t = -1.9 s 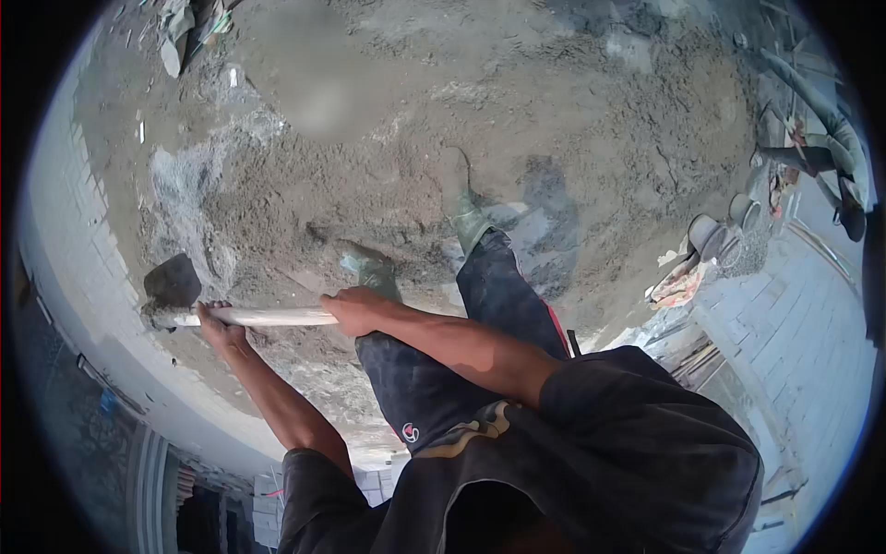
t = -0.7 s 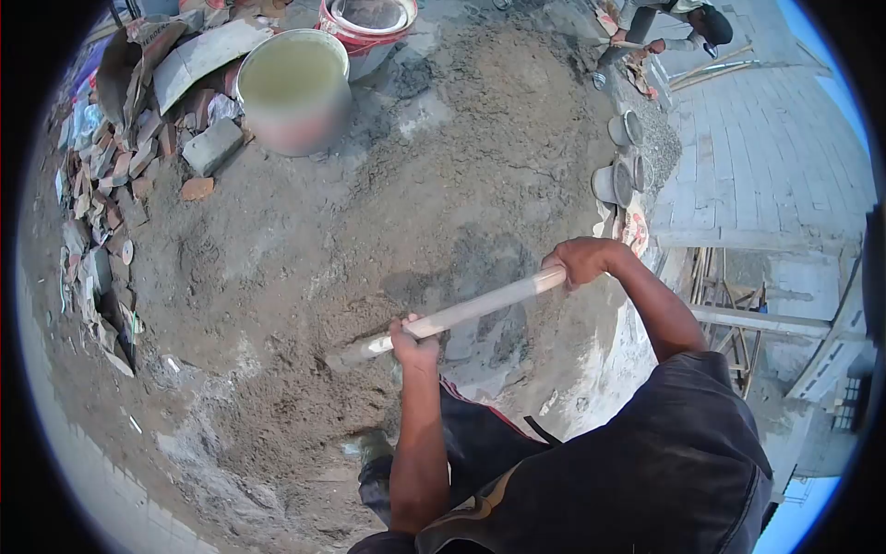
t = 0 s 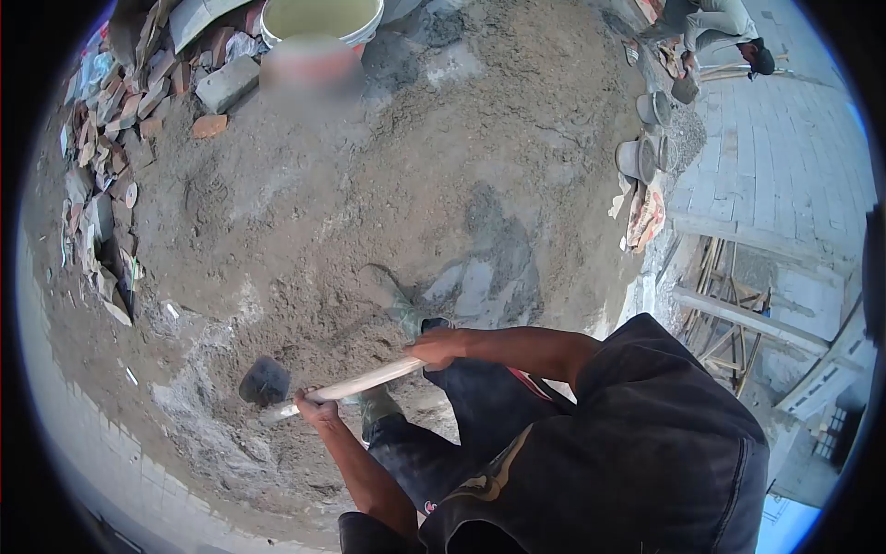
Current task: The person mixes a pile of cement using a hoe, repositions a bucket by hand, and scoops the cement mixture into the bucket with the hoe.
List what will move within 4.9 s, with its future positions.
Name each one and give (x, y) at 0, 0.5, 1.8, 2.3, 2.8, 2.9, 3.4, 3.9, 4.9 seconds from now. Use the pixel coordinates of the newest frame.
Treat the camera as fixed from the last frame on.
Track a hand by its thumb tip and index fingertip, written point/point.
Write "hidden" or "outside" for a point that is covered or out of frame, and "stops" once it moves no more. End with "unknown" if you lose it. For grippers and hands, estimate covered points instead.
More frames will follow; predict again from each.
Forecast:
long wooden-handled hoe: (330, 392) (276, 477) (410, 324) outside (266, 467) (265, 466) (449, 298) (434, 312) (283, 480)
left hand: (297, 388)/(301, 392) (283, 466)/(286, 471) (377, 313)/(384, 320) (240, 549)/(244, 550) (273, 457)/(279, 458) (272, 454)/(279, 451) (415, 282)/(417, 287) (394, 304)/(399, 310) (288, 472)/(293, 471)
right hand: (430, 367)/(417, 355) (318, 468)/(311, 457) (533, 290)/(517, 287) (278, 523)/(269, 517) (297, 470)/(295, 459) (296, 465)/(295, 455) (610, 313)/(603, 296) (564, 270)/(555, 264) (312, 477)/(308, 466)

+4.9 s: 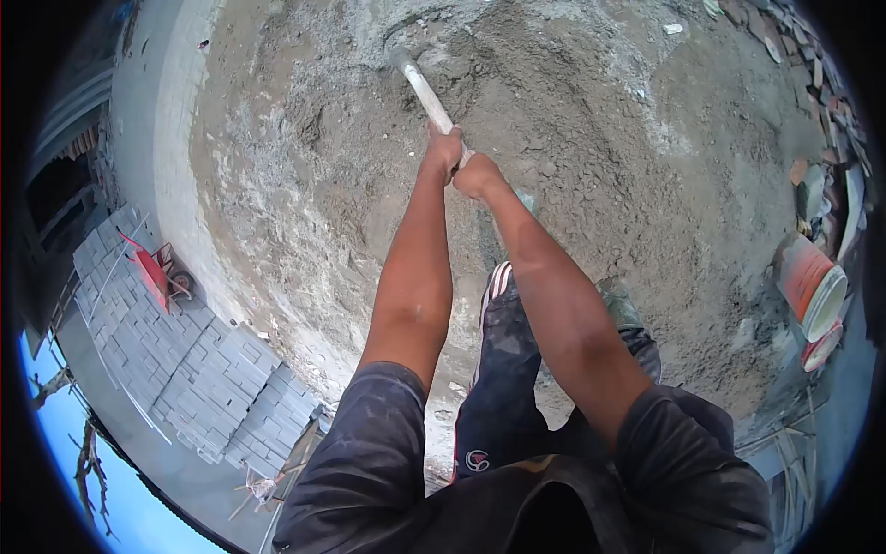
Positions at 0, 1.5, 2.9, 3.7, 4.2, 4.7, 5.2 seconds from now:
long wooden-handled hoe: (432, 107) hidden hidden (715, 507) (699, 511) (701, 518) (686, 524)
left hand: (459, 125)/(440, 124) (811, 394)/(812, 405) (737, 477)/(739, 480) (719, 503)/(720, 506) (706, 507)/(706, 509) (707, 513)/(707, 515) (696, 517)/(695, 521)
right hand: (459, 177)/(468, 164) (550, 481)/(548, 476) (613, 534)/(612, 531) (615, 513)/(614, 511) (644, 527)/(645, 525) (637, 513)/(637, 510) (674, 520)/(675, 519)

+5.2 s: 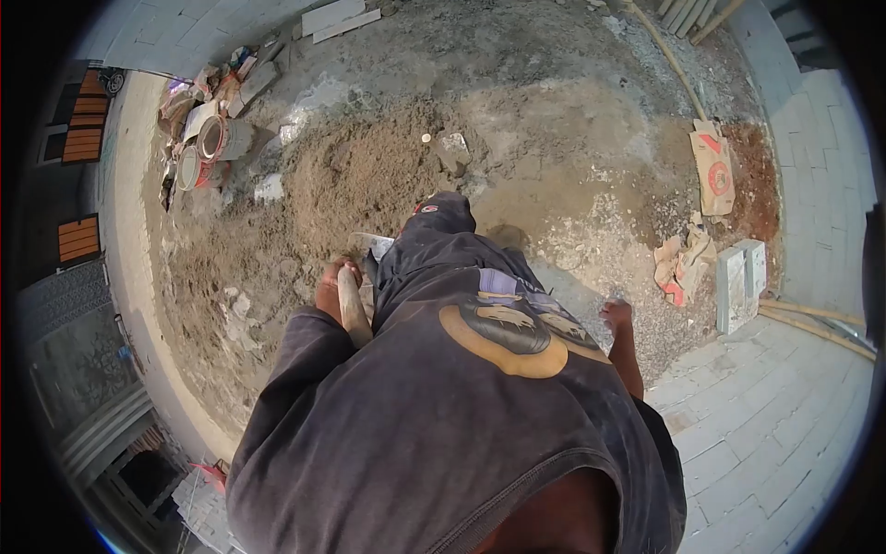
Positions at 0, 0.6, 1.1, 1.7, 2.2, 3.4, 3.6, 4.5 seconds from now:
long wooden-handled hoe: (349, 288) (421, 338) (492, 278) (448, 193) (409, 165) (375, 186) (418, 170) (433, 143)
hoe with pale curved handle: (439, 148) (439, 148) (430, 141) (425, 92) (409, 32) (400, 33) stops
left hand: (346, 256)/(342, 261) (410, 320)/(409, 323) (475, 276)/(476, 277) (426, 200)/(426, 194) (385, 170)/(390, 164) (346, 180)/(350, 182) (404, 173)/(406, 174) (421, 129)/(424, 134)
right hand: (605, 305)/(605, 303) (500, 140)/(502, 137) (418, 145)/(420, 144) (417, 53)/(419, 56) (412, 16)/(415, 13) (433, 156)/(431, 155) (464, 139)/(465, 137) (494, 144)/(496, 141)

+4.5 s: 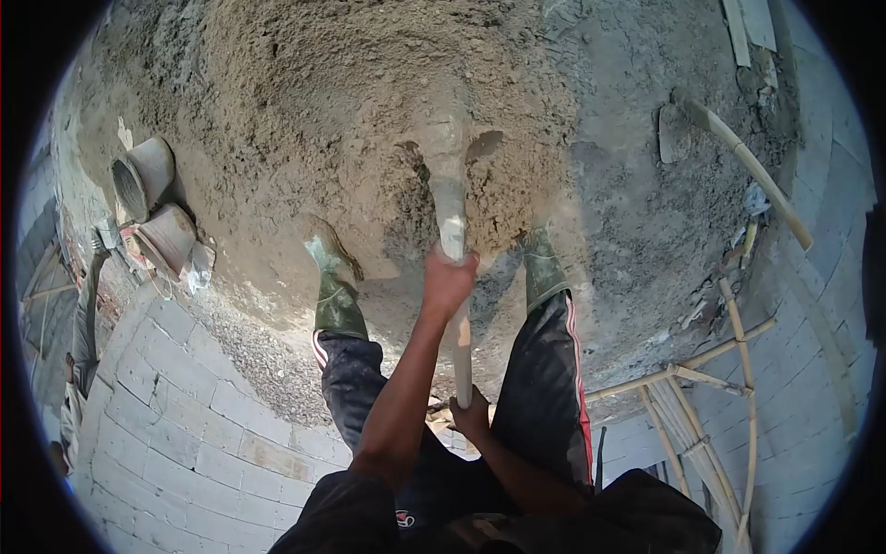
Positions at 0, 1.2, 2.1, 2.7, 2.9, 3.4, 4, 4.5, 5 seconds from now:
long wooden-handled hoe: (451, 242) (501, 183) (398, 265) (392, 246) (317, 293) (382, 276) (288, 227) (477, 299) (458, 250)
left hand: (475, 243)/(465, 238) (508, 196)/(499, 195) (405, 252)/(402, 254) (389, 223)/(389, 225) (294, 268)/(296, 270) (376, 255)/(381, 257) (279, 201)/(277, 210) (481, 293)/(480, 287) (461, 221)/(459, 229)
right hand: (451, 391)/(461, 383) (427, 354)/(426, 348) (466, 394)/(471, 381) (478, 375)/(485, 362) (445, 379)/(448, 362) (499, 380)/(507, 362) (372, 305)/(376, 286) (618, 334)/(619, 323) (545, 375)/(551, 354)

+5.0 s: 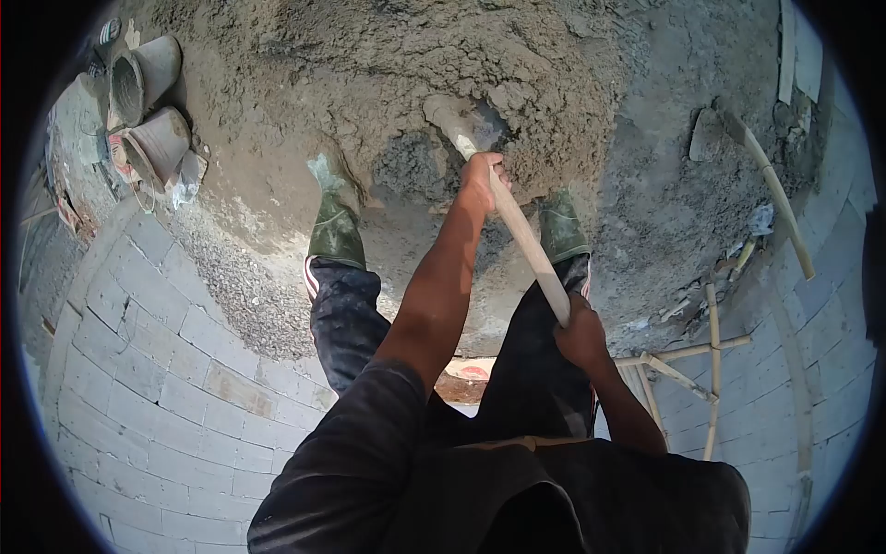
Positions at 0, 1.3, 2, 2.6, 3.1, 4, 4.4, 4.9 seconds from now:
long wooden-handled hoe: (494, 187) (472, 195) (482, 217) (478, 204) (442, 196) (445, 170) (423, 174) (447, 171)
pinkish-gray bucket with white handle: (155, 148) (155, 148) (155, 148) (155, 148) (155, 148) (207, 201) (235, 227) (253, 234)
left hand: (501, 159)/(497, 167) (481, 165)/(480, 167) (504, 206)/(490, 199) (494, 182)/(486, 183) (428, 157)/(431, 162) (153, 180)/(161, 177) (257, 245)/(256, 243) (131, 115)/(145, 111)
right hand: (562, 333)/(571, 312) (515, 343)/(523, 329) (439, 374)/(444, 367) (465, 361)/(475, 354) (524, 311)/(535, 290) (508, 298)/(517, 256) (491, 298)/(500, 258) (510, 302)/(521, 258)

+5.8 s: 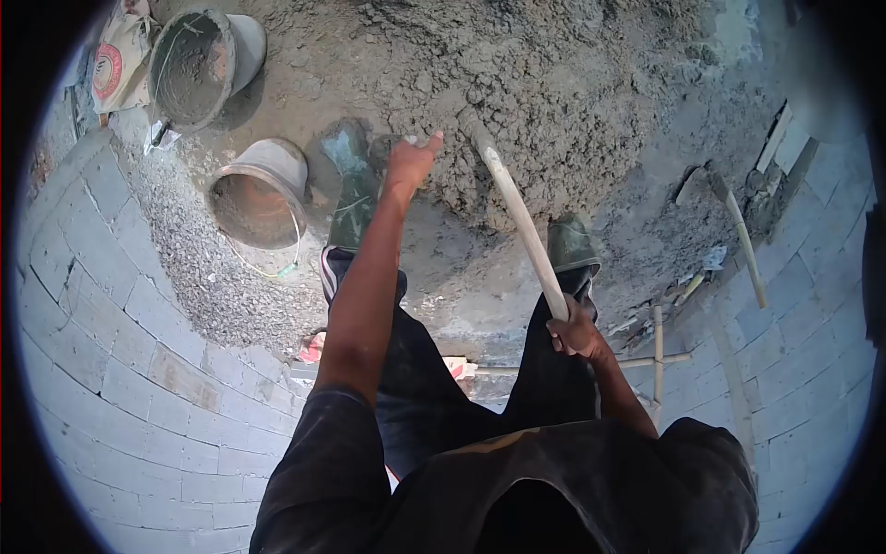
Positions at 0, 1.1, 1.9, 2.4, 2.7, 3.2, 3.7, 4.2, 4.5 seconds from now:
long wooden-handled hoe: (514, 205) (215, 183) (560, 218) (360, 309) (236, 203) (395, 80) (489, 235) (227, 216) (181, 234)
left hand: (434, 134)/(411, 145) (191, 154)/(198, 162) (553, 181)/(543, 178) (369, 218)/(366, 217) (210, 179)/(204, 181) (392, 24)/(380, 32) (499, 170)/(495, 171) (198, 181)/(202, 183) (145, 208)/(141, 215)
right hand: (550, 324)/(550, 303) (414, 270)/(400, 223) (554, 341)/(555, 327) (453, 513)/(434, 447) (433, 260)/(417, 223) (501, 221)/(510, 196) (499, 418)/(506, 347) (451, 297)/(434, 252) (440, 206)/(436, 175)

